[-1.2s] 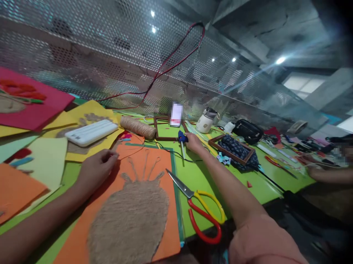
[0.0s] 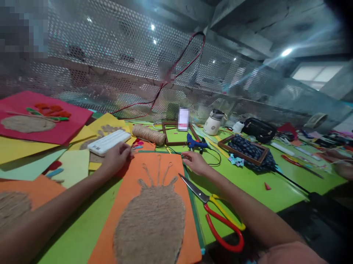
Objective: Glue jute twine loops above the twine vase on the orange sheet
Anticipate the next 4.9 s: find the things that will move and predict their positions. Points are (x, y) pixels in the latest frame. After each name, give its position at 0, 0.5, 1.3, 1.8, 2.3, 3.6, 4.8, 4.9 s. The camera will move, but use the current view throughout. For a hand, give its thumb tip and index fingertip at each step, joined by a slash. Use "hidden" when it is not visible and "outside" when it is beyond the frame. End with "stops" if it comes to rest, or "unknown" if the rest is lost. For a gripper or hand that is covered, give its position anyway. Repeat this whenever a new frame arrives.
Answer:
thin yellow paper strip: (170, 150) (170, 150) (170, 150) hidden hidden (196, 148) (183, 144) (186, 150)
orange sheet with twine vase: (152, 210) (152, 210) (150, 198) stops
left hand: (131, 146)/(130, 148) (143, 147)/(141, 151) (129, 142)/(131, 141) (132, 139)/(132, 140) (135, 141)/(135, 143) (131, 139)/(132, 142) (136, 143)/(134, 143) (137, 144)/(135, 142)
right hand: (183, 160)/(178, 154) (181, 155)/(175, 151) (171, 147)/(166, 141) (174, 148)/(170, 143) (173, 147)/(169, 144) (194, 134)/(193, 129) (181, 142)/(183, 139) (182, 140)/(184, 137)

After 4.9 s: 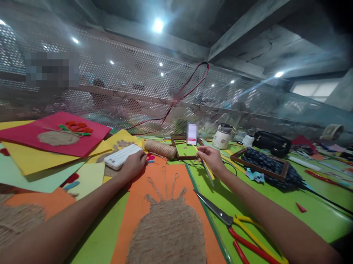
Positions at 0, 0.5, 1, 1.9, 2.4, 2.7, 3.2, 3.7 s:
scissors with red and yellow handles: (234, 224) (234, 224) (234, 224) (234, 227) (242, 223) (248, 174) (241, 173) hidden

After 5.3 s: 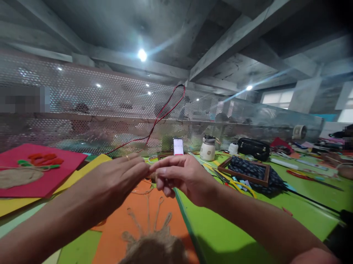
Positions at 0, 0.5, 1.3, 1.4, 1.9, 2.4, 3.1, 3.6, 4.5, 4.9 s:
strand of jute twine: (150, 175) (149, 170) (153, 165) (151, 165) (151, 167) (152, 168) (144, 178) (152, 177) (155, 186) (146, 191)
right hand: (158, 177)/(152, 174) (157, 178)/(147, 171) (167, 180)/(149, 167) (165, 182)/(147, 167) (160, 186)/(145, 168) (160, 189)/(144, 171) (160, 194)/(151, 181) (155, 197)/(156, 184) (162, 192)/(157, 190) (136, 218)/(149, 209)

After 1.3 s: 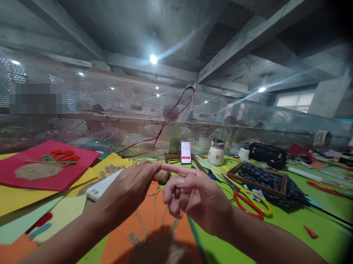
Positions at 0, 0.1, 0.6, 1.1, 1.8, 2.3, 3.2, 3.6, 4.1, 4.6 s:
strand of jute twine: (161, 167) (160, 167) (160, 169) (160, 170) (153, 181) (160, 180) (162, 188) (154, 194) (153, 183) (146, 195)
left hand: (152, 176)/(161, 167) (153, 175)/(161, 170) (156, 174)/(159, 179) (154, 177)/(156, 185) (144, 176)/(140, 189) (156, 173)/(147, 187) (156, 191)/(162, 200) (153, 174)/(143, 187) (146, 174)/(133, 185) (132, 200)/(131, 201)
right hand: (176, 184)/(157, 169) (174, 187)/(156, 169) (168, 191)/(153, 170) (168, 194)/(152, 172) (168, 199)/(159, 184) (163, 201)/(164, 188) (170, 196)/(165, 193) (143, 221)/(156, 212) (162, 192)/(159, 179) (188, 168)/(185, 168)

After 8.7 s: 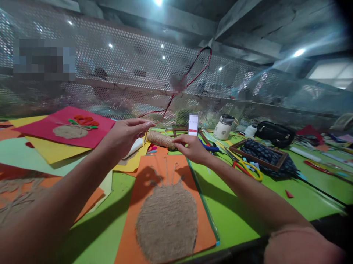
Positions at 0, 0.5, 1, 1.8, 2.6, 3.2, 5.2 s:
blue hot glue gun: (210, 148) (210, 148) (210, 148) (210, 148) (210, 148) (210, 148) (203, 145)
strand of jute twine: (163, 131) (169, 143) (174, 149) (175, 153) (174, 160) (178, 173) (173, 174)
left hand: (155, 125)/(153, 126) (169, 138)/(168, 141) (170, 142)/(165, 151) (170, 156)/(171, 158) (167, 161)/(167, 163) (170, 173)/(170, 179) (168, 168)/(169, 172)
right hand: (174, 144)/(171, 145) (178, 155)/(170, 146) (178, 153)/(178, 157) (178, 153)/(176, 152) (191, 168)/(186, 170) (191, 174)/(185, 177) (206, 148)/(204, 144)

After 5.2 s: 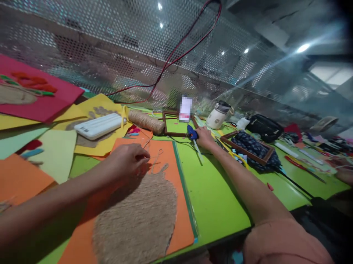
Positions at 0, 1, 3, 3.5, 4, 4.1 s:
blue hot glue gun: (192, 133) (185, 155) (180, 161) (183, 159) (189, 155) (189, 154)
strand of jute twine: (154, 164) (156, 168) hidden (140, 141) (157, 159) (161, 161)
left hand: (147, 157)/(149, 161) (150, 167)/(147, 173) unknown
right hand: (196, 137)/(194, 133) (187, 162)/(192, 167) (185, 168)/(197, 175) (187, 166)/(200, 173) (193, 162)/(202, 169) (194, 161)/(202, 168)

